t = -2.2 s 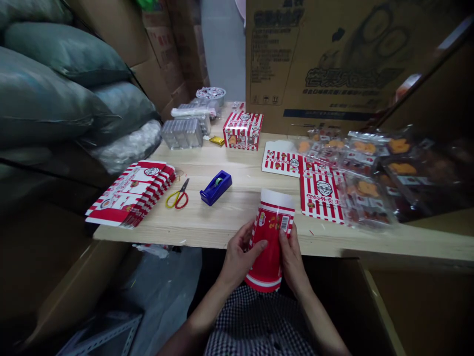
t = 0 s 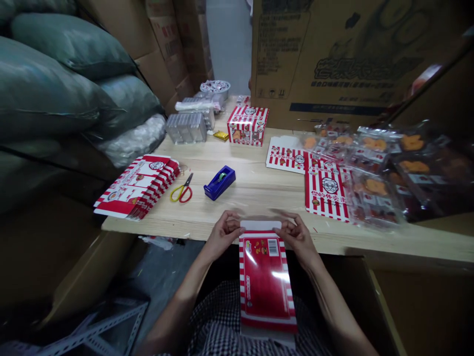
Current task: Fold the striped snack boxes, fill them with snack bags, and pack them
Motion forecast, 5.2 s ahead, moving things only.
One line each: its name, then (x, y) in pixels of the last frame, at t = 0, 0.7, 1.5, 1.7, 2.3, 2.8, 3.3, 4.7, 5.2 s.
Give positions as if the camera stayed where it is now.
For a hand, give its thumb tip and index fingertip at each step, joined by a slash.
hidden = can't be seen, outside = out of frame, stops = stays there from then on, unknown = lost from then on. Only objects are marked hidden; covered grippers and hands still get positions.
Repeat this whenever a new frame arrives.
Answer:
red-and-white striped snack box: (266, 279) (267, 286) (268, 284) (269, 288) (270, 284) (271, 287) (270, 291) (265, 273) (265, 273)
left hand: (245, 229)/(244, 217) (253, 240)/(255, 234) (259, 234)/(265, 227) (255, 236)/(267, 236) (262, 234)/(264, 232) (260, 237)/(270, 236) (258, 250)/(267, 240) (262, 247)/(264, 243) (261, 248)/(265, 243)
right hand: (277, 230)/(280, 214) (278, 240)/(273, 234) (273, 235)/(269, 230) (281, 238)/(269, 235) (279, 234)/(270, 234) (286, 241)/(273, 238) (289, 250)/(280, 242) (274, 249)/(270, 241) (276, 249)/(275, 238)

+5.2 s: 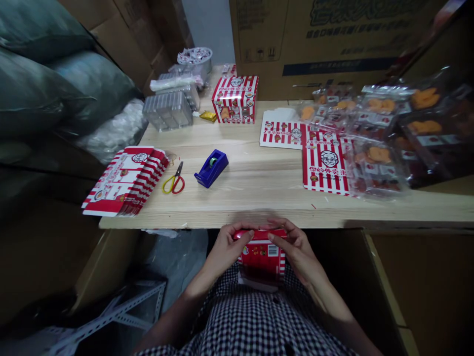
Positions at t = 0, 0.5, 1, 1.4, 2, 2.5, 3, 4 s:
red-and-white striped snack box: (261, 257) (263, 259) (260, 256) (259, 257) (255, 253) (261, 236) (255, 246) (254, 198)
left hand: (256, 233)/(260, 228) (259, 240)/(264, 237) (262, 239)/(269, 228) (260, 241)/(264, 236) (255, 234)/(262, 230) (204, 176)/(199, 174) (197, 173)/(198, 179) (250, 198)/(232, 178)
right hand: (271, 234)/(271, 221) (271, 238)/(276, 220) (272, 234)/(270, 229) (269, 237)/(268, 228) (264, 235)/(261, 224) (281, 213)/(277, 206) (283, 217)/(281, 207) (270, 217)/(261, 208)

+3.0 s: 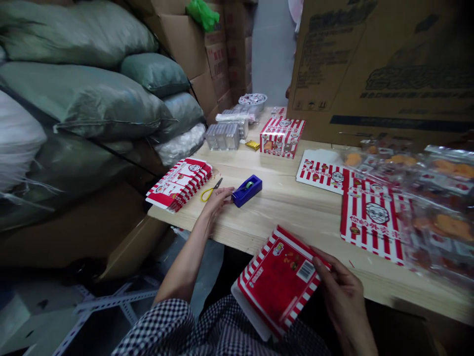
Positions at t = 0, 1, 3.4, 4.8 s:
red-and-white striped snack box: (278, 282) (290, 229) (279, 227) (282, 232)
clear plastic snack bag: (447, 244) (447, 244) hidden (212, 232)
left hand: (237, 191)/(235, 196) (287, 228)/(270, 205) (310, 239)/(314, 234) (203, 229)/(202, 223)
right hand: (316, 260)/(313, 249) (303, 255)/(297, 242) unknown

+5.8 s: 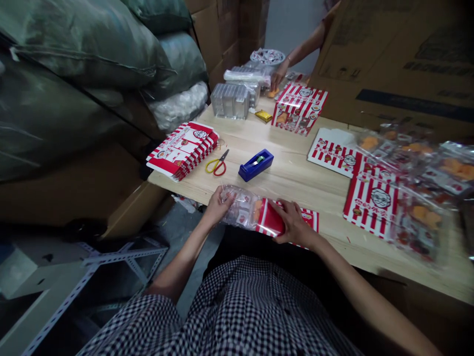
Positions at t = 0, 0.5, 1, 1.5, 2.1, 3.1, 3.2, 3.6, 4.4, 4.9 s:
red-and-white striped snack box: (287, 221) (290, 222) (283, 218) (300, 214) (335, 210) (320, 216) stops
clear plastic snack bag: (242, 208) (254, 211) (255, 204) hidden hidden (322, 206) (321, 207) (322, 206) (324, 203) (322, 207)
left hand: (236, 196)/(232, 188) (252, 204)/(245, 191) (252, 200)/(256, 194) (298, 210)/(305, 189) (334, 229)/(374, 228) (302, 196)/(305, 202) (303, 198)/(305, 204) (300, 192)/(310, 188) (304, 191)/(308, 191) (305, 195)/(311, 191)
right hand: (277, 238)/(270, 201) (278, 240)/(272, 203) (268, 234)/(271, 197) (279, 220)/(311, 191) (364, 218)/(352, 196) (343, 217)/(340, 216) (342, 216)/(341, 216) (342, 213)/(341, 212) (367, 214)/(349, 209) (345, 214)/(340, 207)

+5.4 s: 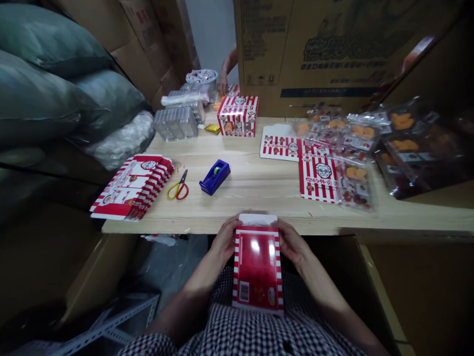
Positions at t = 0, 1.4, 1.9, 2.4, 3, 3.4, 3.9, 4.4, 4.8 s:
left hand: (247, 225)/(250, 217) (249, 230)/(253, 224) (241, 233)/(251, 226) (248, 239)/(254, 226) (242, 231)/(250, 229) (249, 230)/(254, 224) (250, 229)/(253, 228) (246, 235)/(256, 233) (244, 244)/(251, 234)
right hand: (277, 221)/(277, 221) (275, 229)/(273, 224) (274, 232)/(270, 224) (275, 233)/(268, 227) (268, 233)/(261, 229) (266, 229)/(260, 224) (264, 228)/(262, 228) (271, 239)/(261, 230) (271, 242)/(261, 232)

